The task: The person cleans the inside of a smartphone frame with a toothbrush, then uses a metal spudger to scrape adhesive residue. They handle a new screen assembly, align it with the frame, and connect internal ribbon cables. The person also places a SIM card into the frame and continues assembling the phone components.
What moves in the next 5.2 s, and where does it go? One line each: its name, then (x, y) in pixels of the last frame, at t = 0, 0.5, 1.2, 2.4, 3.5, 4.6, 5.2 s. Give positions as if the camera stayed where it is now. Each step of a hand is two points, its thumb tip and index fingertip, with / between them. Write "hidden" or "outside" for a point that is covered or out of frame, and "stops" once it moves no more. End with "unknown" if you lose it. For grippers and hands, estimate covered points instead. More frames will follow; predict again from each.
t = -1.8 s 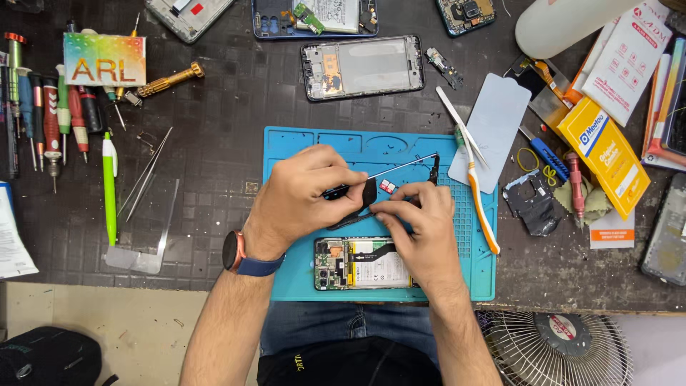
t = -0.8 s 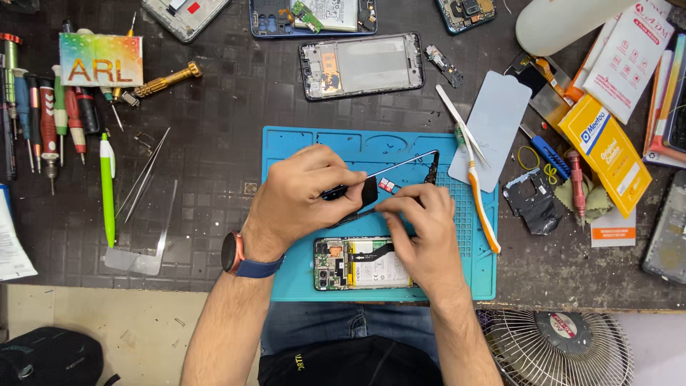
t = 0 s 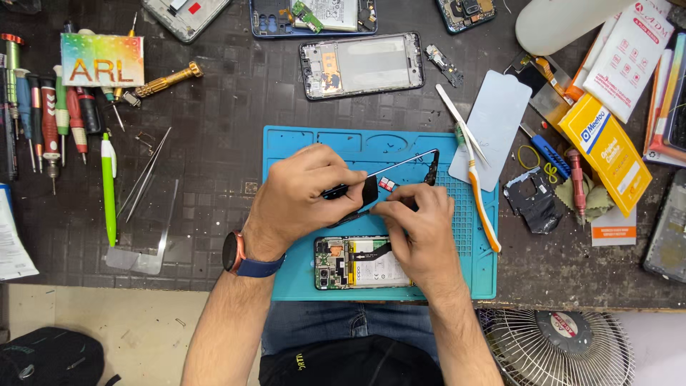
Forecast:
black and blue phone mid-frame: (379, 189) (379, 189) (374, 184) (302, 122) (350, 158) (396, 173) (410, 177)
left hand: (359, 186)/(360, 175) (360, 186)/(359, 177) (353, 180)/(352, 169) (261, 127)/(250, 118) (320, 155)/(315, 142) (384, 170)/(385, 158) (386, 170)/(386, 158)
right hand: (388, 219)/(376, 209) (387, 220)/(376, 212) (394, 211)/(390, 206) (357, 203)/(358, 195) (425, 201)/(432, 187) (424, 212)/(448, 214) (406, 211)/(412, 211)

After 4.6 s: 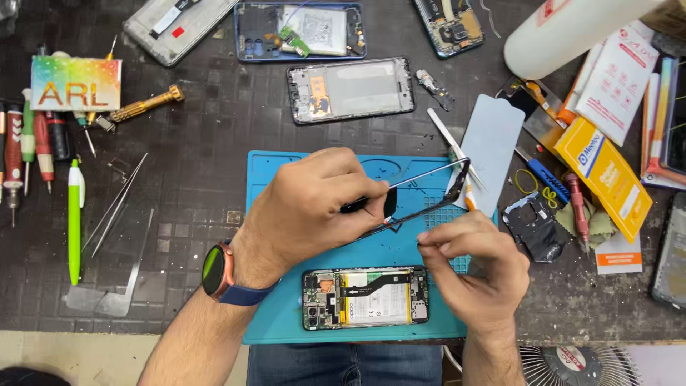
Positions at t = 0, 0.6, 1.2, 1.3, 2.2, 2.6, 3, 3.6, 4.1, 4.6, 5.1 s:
black and blue phone mid-frame: (394, 205) (409, 208) (407, 209) (406, 208) stops
right hand: (423, 243)/(449, 246) (404, 241)/(411, 242) (400, 242)/(406, 242) (401, 237)/(407, 237) (399, 238)/(399, 232) (400, 239)/(399, 233) (399, 239)/(398, 235) (411, 240)/(398, 233) (405, 243)/(396, 236) (411, 247)/(397, 239) (400, 240)/(404, 237)

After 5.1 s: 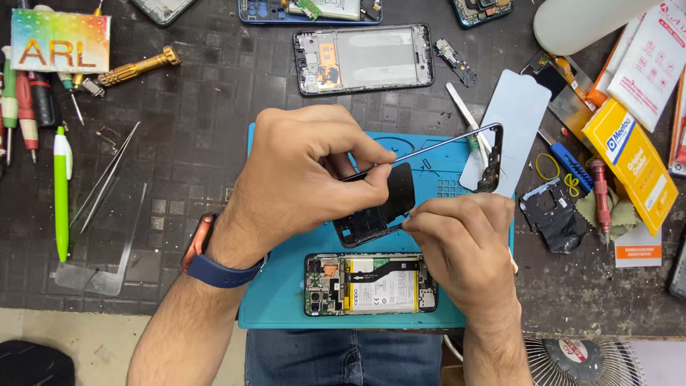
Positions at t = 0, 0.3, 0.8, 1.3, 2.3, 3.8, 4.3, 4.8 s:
right hand: (408, 225)/(413, 222) (405, 223)/(417, 220) (408, 223)/(414, 216) (406, 222)/(409, 219) (446, 250)/(469, 240) (421, 238)/(425, 229) (414, 238)/(414, 225) (411, 234)/(410, 218)

